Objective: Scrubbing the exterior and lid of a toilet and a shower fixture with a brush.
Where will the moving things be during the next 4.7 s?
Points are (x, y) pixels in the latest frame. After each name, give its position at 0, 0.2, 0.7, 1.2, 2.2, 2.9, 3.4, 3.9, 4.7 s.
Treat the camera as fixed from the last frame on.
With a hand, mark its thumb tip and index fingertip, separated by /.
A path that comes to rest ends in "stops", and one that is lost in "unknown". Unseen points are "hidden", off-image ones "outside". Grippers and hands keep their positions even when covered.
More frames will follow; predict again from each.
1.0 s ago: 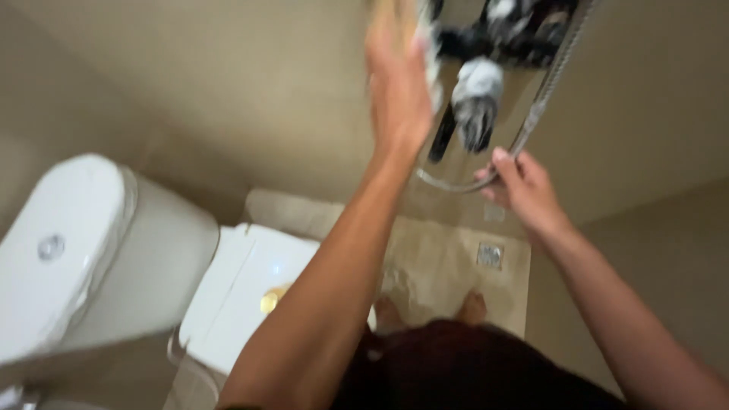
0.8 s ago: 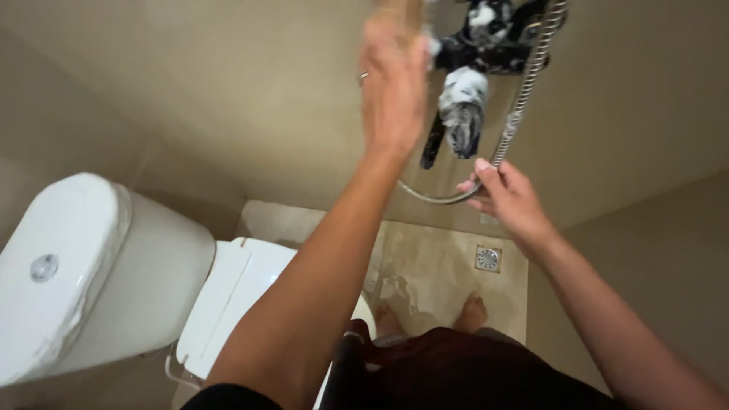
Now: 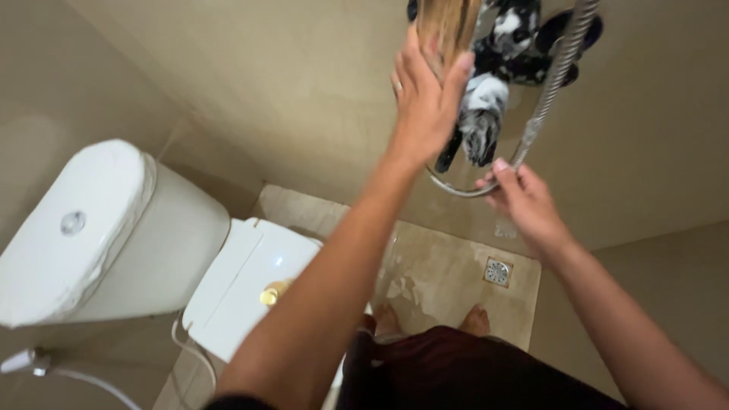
wooden scrub brush: (449, 28) (407, 47) (416, 77) (406, 91) (405, 74) (440, 196) (430, 151) (429, 182) hidden
metal shower hose: (474, 194) (478, 194) (473, 191) (480, 197) (471, 219) (470, 213) (464, 197) (451, 188) (444, 205)
left hand: (451, 53)/(395, 32) (429, 48)/(382, 41) (403, 60)/(392, 73) (407, 67)/(385, 76) (407, 76)/(394, 90) (431, 188)/(418, 155) (415, 159)/(404, 134) (428, 194)/(396, 191) (370, 36)/(350, 27)
right hand: (504, 164)/(491, 176) (506, 165)/(494, 176) (505, 164)/(494, 177) (507, 174)/(495, 186) (499, 186)/(488, 198) (499, 188)/(487, 197) (481, 178)/(474, 192) (471, 175)/(461, 189) (461, 195)/(462, 213)

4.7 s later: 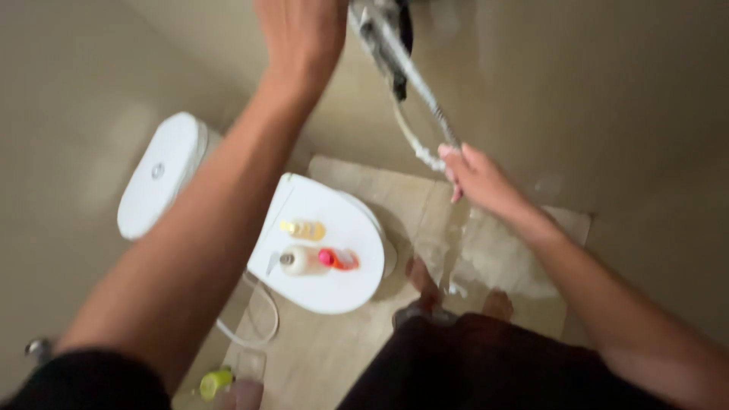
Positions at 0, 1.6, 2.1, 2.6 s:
wooden scrub brush: hidden (421, 150) (357, 161) (354, 141)
metal shower hose: (440, 166) (452, 124) (410, 98) (410, 98)
left hand: outside (417, 182)/(423, 136) (361, 163)/(345, 145) (343, 140)/(337, 129)
right hand: (445, 152)/(448, 171) (480, 164)/(464, 161) (429, 44)/(477, 16) outside

